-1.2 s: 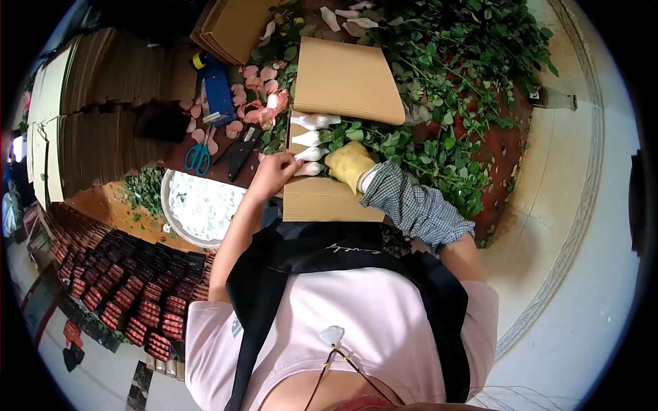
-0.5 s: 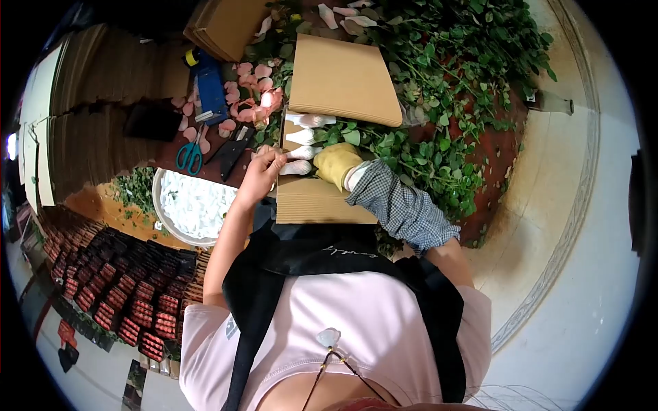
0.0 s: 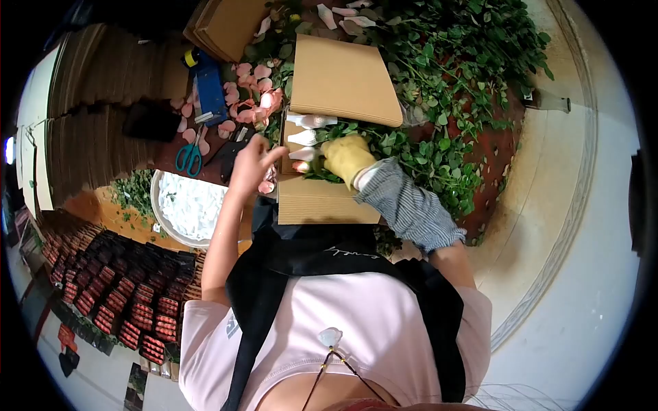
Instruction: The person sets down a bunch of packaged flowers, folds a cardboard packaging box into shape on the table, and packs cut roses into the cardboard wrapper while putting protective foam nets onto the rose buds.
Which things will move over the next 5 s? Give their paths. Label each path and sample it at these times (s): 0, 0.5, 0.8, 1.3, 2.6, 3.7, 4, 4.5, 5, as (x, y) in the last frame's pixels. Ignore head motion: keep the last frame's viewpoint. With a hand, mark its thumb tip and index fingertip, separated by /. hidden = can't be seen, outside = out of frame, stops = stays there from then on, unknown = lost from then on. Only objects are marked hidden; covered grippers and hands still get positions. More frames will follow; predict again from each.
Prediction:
white foam net: (303, 154) (256, 155) (264, 147) (264, 152) hidden hidden hidden hidden hidden
white foam net: (303, 138) (303, 138) (303, 138) (303, 138) (277, 138) hidden hidden hidden hidden
left hand: (279, 148)/(265, 157) (254, 146)/(252, 150) (279, 142)/(270, 143) (278, 146)/(269, 148) (290, 134)/(283, 138) (285, 150)/(282, 147) (288, 145)/(287, 140) (291, 144)/(290, 141) (316, 171)/(306, 172)
right hand: (326, 159)/(328, 154) (325, 157)/(330, 150) (309, 170)/(325, 166) (325, 147)/(331, 136) (329, 130)/(338, 130) (336, 144)/(335, 125) (318, 157)/(321, 148) (316, 169)/(325, 162) (318, 166)/(319, 165)

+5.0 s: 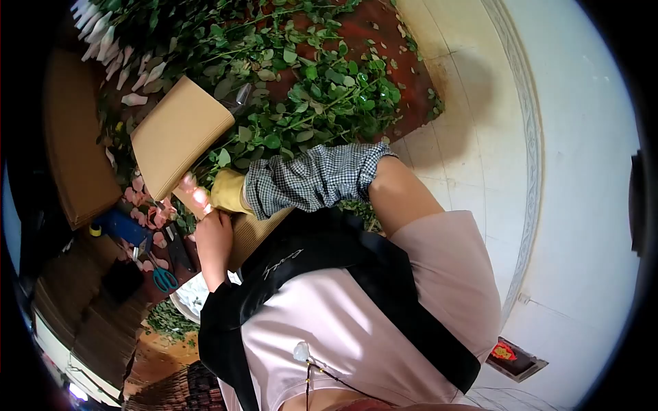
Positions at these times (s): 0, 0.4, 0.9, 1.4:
left hand: (222, 212)/(220, 217) (220, 208)/(212, 203) (221, 209)/(217, 208) (203, 191)/(191, 191)
right hand: (228, 201)/(230, 199) (209, 195)/(216, 191) (213, 189)/(208, 178) (201, 184)/(189, 176)

